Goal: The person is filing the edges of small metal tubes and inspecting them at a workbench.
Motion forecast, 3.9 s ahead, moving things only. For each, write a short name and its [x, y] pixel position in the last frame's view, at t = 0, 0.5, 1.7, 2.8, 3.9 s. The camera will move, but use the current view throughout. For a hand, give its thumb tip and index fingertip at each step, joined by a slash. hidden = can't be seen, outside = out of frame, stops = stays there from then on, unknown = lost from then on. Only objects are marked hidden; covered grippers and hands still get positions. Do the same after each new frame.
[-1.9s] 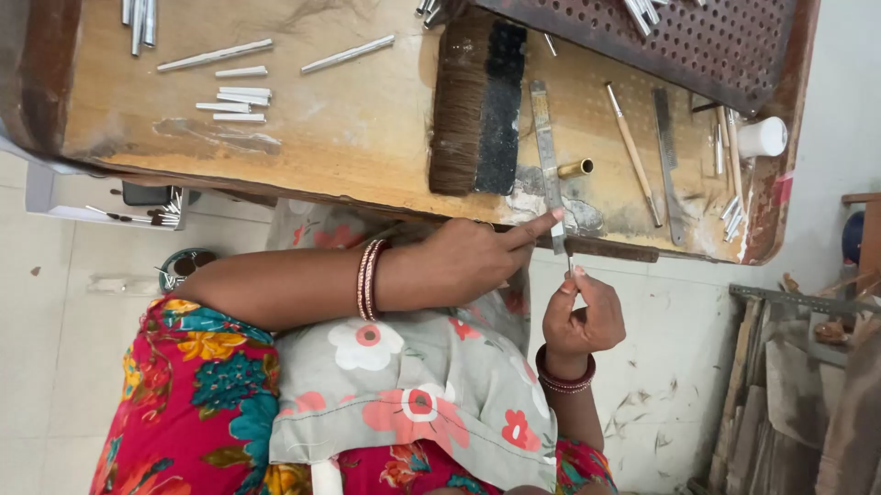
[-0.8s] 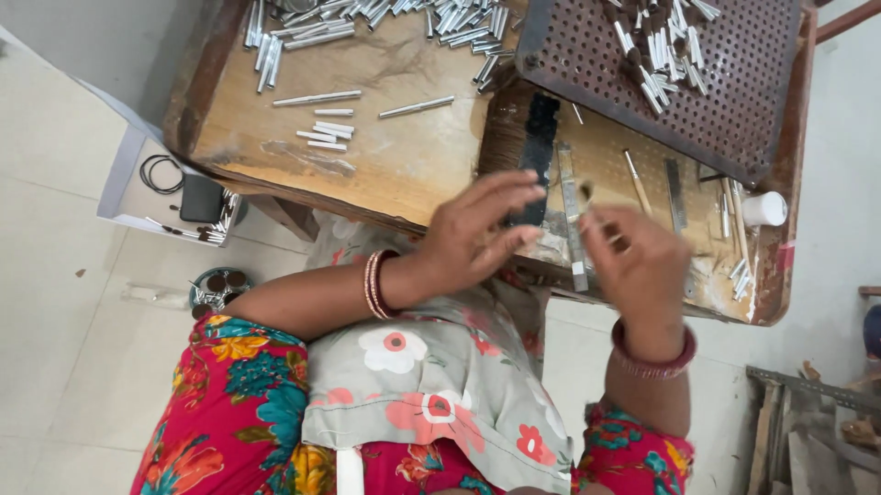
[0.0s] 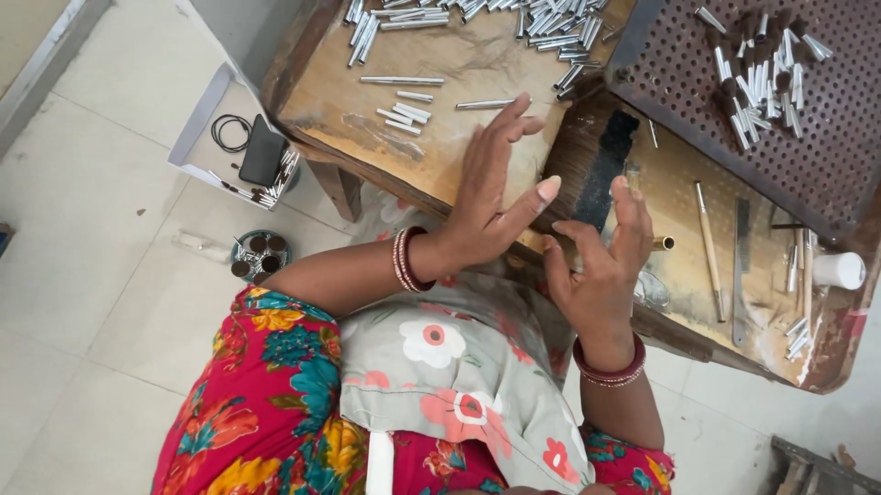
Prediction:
brass tube mould: [661, 243] [661, 243] [661, 243] [661, 243] [694, 248]
tuft of brown bristles: hidden [551, 217] [693, 262] [693, 233] [697, 248]
left hand: [547, 186]/[537, 121] [533, 231]/[535, 214] [594, 288]/[581, 278] [666, 235]/[757, 158] [577, 162]/[568, 154]
right hand: [553, 243]/[562, 231] [551, 221]/[560, 217] [718, 283]/[710, 271] [653, 272]/[727, 229] [658, 234]/[687, 238]

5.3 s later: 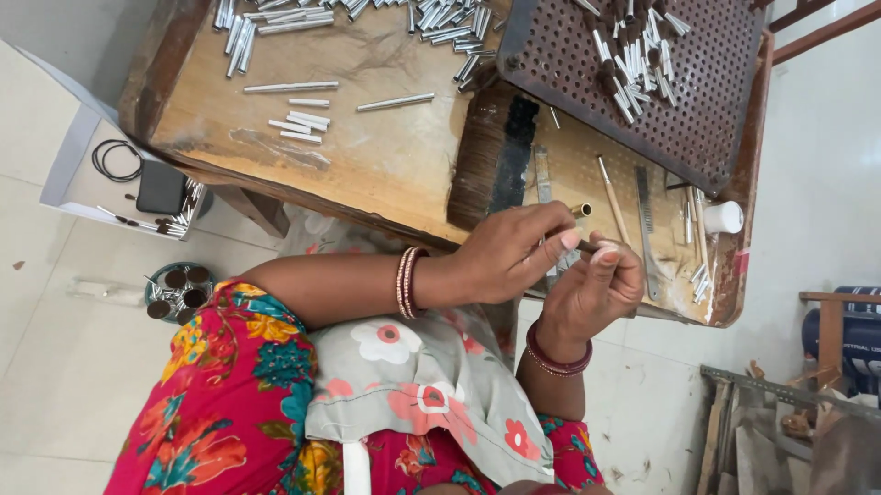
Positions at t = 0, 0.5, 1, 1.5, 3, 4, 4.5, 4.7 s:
small silver tube: hidden hidden hidden [450, 56] [545, 248] [535, 241] [536, 251] [537, 254]
tuft of brown bristles: [586, 247] hidden hidden hidden [558, 255] [552, 249] hidden hidden
left hand: [571, 238]/[566, 230] [563, 244]/[551, 245] [470, 34]/[474, 30] [430, 58]/[425, 58] [530, 252]/[540, 233] [522, 244]/[530, 231] [530, 258]/[529, 245] [530, 262]/[531, 249]
right hand: [614, 258]/[605, 250] [564, 254]/[569, 241] [626, 253]/[625, 249] [630, 255]/[630, 250] [578, 256]/[570, 245] [517, 293]/[570, 223] [517, 305]/[565, 226] [510, 319]/[571, 226]

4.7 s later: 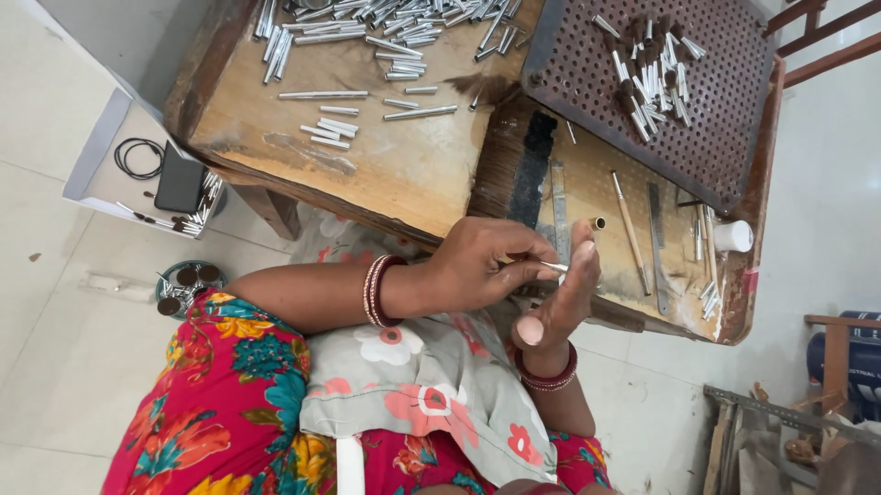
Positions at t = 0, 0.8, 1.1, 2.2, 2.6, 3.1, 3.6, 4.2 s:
metal-tipped wooden stick: [630, 232] [611, 252] [561, 261] [641, 221] stops
small silver tube: [553, 267] [521, 186] [526, 190] [554, 278] [548, 280] [557, 281] [592, 316] [570, 317]
left hand: [545, 274]/[547, 262] [520, 195]/[517, 196] [522, 200]/[519, 201] [550, 261]/[552, 254] [543, 251]/[542, 258] [555, 287]/[546, 281] [533, 338]/[527, 306] [523, 337]/[515, 315]
right hand: [524, 330]/[589, 241] [618, 273]/[620, 275] [571, 280]/[584, 284] [553, 292]/[560, 276] [546, 294]/[555, 284] [511, 324]/[524, 324] [599, 327]/[603, 317] [578, 327]/[578, 314]

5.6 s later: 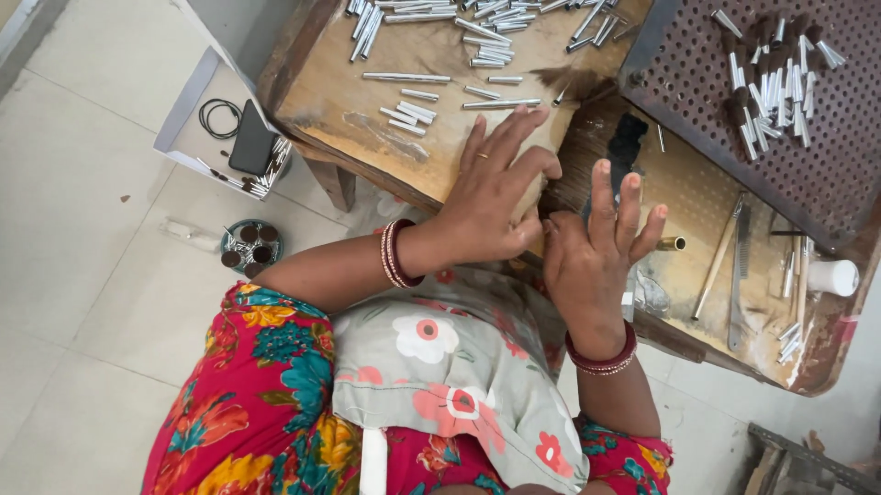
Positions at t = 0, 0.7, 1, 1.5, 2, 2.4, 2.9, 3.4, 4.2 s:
brass tube mould: [670, 243] [670, 243] [670, 243] [670, 243] [670, 243] [676, 243] [684, 243] [691, 243] [697, 268]
tuft of brown bristles: hidden [625, 214] [635, 243] [652, 293] [639, 293] [655, 275] [673, 256] [688, 239] [690, 268]
left hand: [530, 210]/[550, 167] [544, 221]/[545, 209] [608, 249]/[589, 241] [600, 246]/[587, 250] [631, 289]/[613, 288] [656, 294]/[724, 230] [655, 248]/[727, 201] [673, 241]/[732, 170] [578, 176]/[570, 168]
right hand: [552, 219]/[559, 226] [631, 223]/[633, 225] [616, 256]/[624, 267] [661, 296]/[667, 293] [655, 313]/[655, 296] [703, 251]/[698, 251] [682, 250]/[690, 239] [656, 234]/[672, 240] [655, 256]/[682, 259]

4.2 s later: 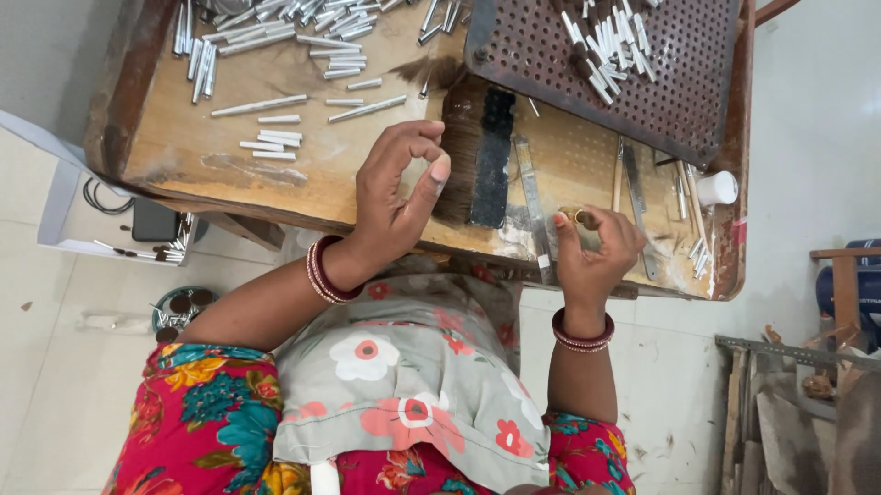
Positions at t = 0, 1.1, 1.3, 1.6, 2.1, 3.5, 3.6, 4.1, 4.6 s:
brass tube mould: [578, 216] [556, 204] stops
tuft of brown bristles: [585, 217] [581, 201] [584, 210] [588, 225] [560, 247] hidden hidden [541, 245] hidden
left hand: [443, 160]/[436, 154] [452, 175]/[433, 157] [451, 176]/[432, 158] [517, 214]/[511, 186] [554, 242]/[550, 236] [372, 58]/[376, 51] [370, 56]/[372, 43] [503, 246]/[522, 228] [504, 247]/[520, 231]
right hand: [552, 215]/[578, 211] [568, 198]/[582, 193] [573, 196]/[582, 195] [620, 233]/[612, 231] [578, 260]/[569, 236] [592, 248]/[597, 239] [591, 245]/[595, 238] [563, 251]/[555, 239] [536, 244]/[549, 236]

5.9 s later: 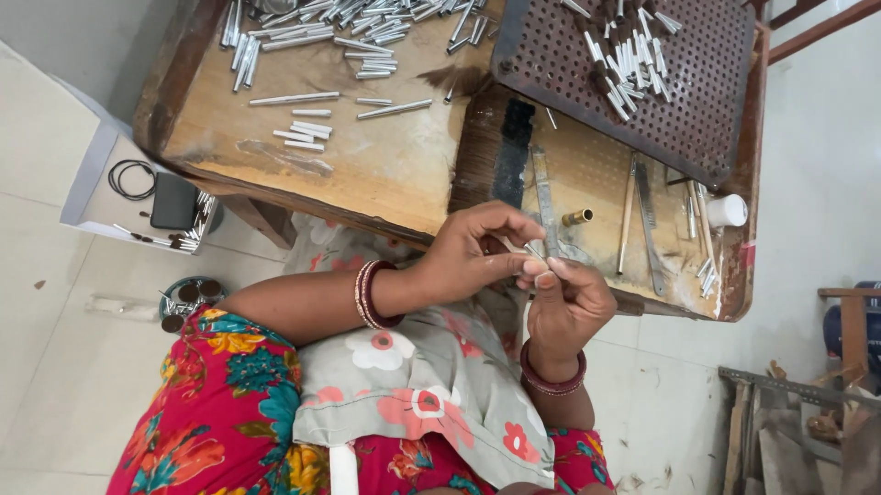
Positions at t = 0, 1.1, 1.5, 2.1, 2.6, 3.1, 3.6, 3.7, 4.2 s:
metal-tipped wooden stick: [626, 214] [546, 259] [605, 217] stops
small silver tube: [534, 252] [509, 196] [534, 241] [536, 275] [535, 275] [549, 285] [571, 315] [566, 314] [598, 269]
left hand: [529, 261]/[538, 241] [511, 210]/[510, 214] [535, 252]/[524, 258] [532, 252]/[529, 254] [528, 245]/[525, 256] [546, 294]/[536, 287] [516, 347]/[509, 314] [515, 346]/[506, 316] [536, 307]/[536, 290]
right hand: [549, 276]/[553, 264] [554, 277]/[565, 275] [584, 257]/[604, 245] [534, 287]/[545, 272] [531, 291]/[539, 280] [536, 316]/[551, 293] [577, 323]/[578, 315] [572, 325]/[573, 316] [601, 278]/[607, 272]

